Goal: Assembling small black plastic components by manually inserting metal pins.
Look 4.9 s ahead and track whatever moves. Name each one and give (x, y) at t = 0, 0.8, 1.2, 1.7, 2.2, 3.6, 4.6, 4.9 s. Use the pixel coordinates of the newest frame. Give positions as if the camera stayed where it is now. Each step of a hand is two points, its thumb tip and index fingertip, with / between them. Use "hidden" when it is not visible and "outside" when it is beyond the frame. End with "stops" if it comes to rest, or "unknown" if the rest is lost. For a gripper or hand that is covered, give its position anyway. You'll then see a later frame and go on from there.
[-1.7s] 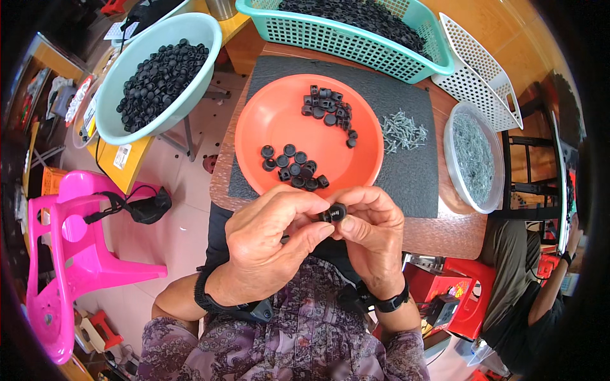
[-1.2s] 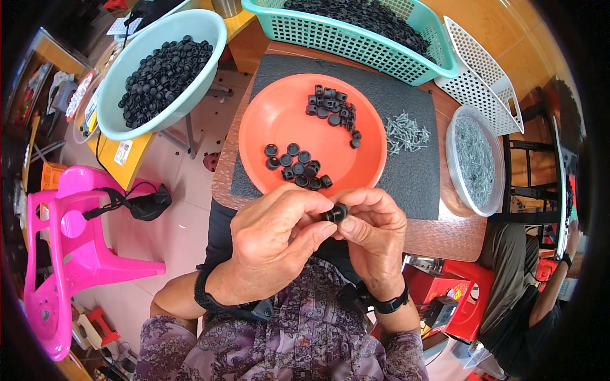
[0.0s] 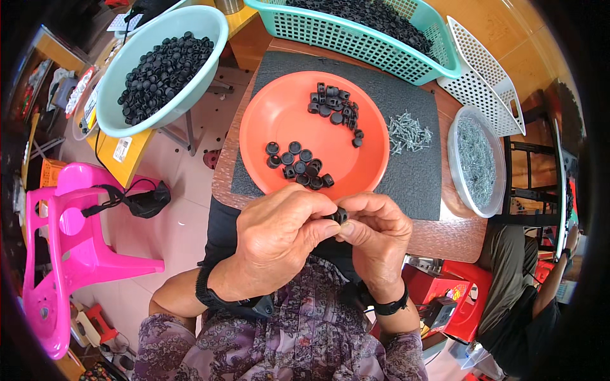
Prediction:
small black plastic component: (340, 215) (341, 215) (340, 215) (339, 217) (348, 213) (354, 233) (348, 238) (348, 241)
left hand: (333, 222)/(331, 210) (334, 224)/(326, 211) (337, 226)/(327, 209) (336, 227)/(328, 211) (342, 224)/(335, 208) (341, 242)/(338, 228) (338, 248)/(334, 235) (338, 249)/(334, 235)
right hand: (341, 226)/(348, 203) (347, 224)/(348, 201) (344, 224)/(348, 202) (340, 228)/(349, 203) (353, 223)/(357, 200) (361, 241)/(365, 217) (351, 246)/(359, 222) (348, 248)/(356, 227)

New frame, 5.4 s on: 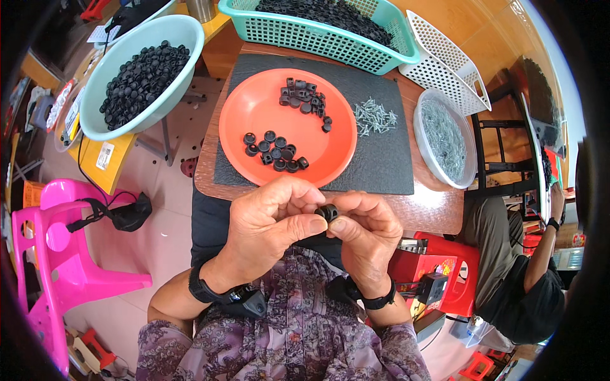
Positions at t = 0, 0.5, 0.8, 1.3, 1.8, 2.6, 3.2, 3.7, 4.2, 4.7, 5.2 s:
left hand: (323, 221)/(320, 196) (325, 220)/(319, 200) (327, 222)/(322, 202) (329, 229)/(321, 206) (330, 224)/(322, 204) (336, 225)/(326, 203) (333, 214)/(327, 205) stops
right hand: (332, 222)/(340, 201) (334, 221)/(341, 206) (335, 220)/(342, 203) (339, 226)/(346, 210) (339, 222)/(345, 206) (343, 216)/(347, 203) (341, 211)/(345, 196) (339, 215)/(340, 196) (336, 216)/(336, 195) (336, 216)/(336, 197) (333, 220)/(340, 200)

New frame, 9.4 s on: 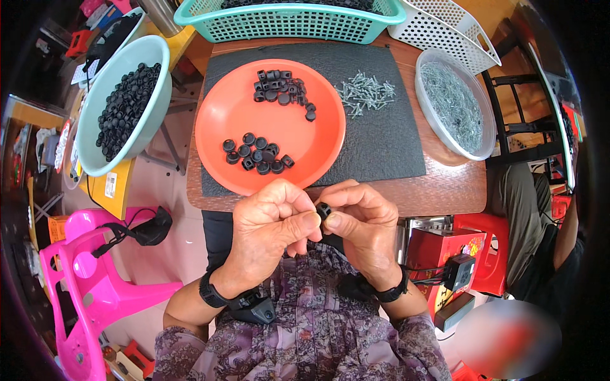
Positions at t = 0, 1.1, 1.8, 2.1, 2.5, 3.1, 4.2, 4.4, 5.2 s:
small black plastic component: (323, 211) (335, 223) (338, 235) (340, 237) (337, 231) (333, 236) (334, 206) (331, 206) (331, 211)
left hand: (318, 213)/(310, 211) (330, 229)/(316, 221) (339, 248)/(324, 230) (339, 248)/(322, 232) (340, 240)/(321, 227) (335, 250)/(321, 226) (334, 222)/(319, 211) (329, 218)/(317, 211) (326, 221)/(325, 202)
right hand: (328, 218)/(329, 201) (336, 231)/(344, 214) (336, 243)/(347, 227) (339, 245)/(348, 231) (337, 241)/(345, 225) (335, 247)/(344, 228) (346, 208)/(335, 196) (345, 206)/(332, 196) (348, 206)/(332, 200)

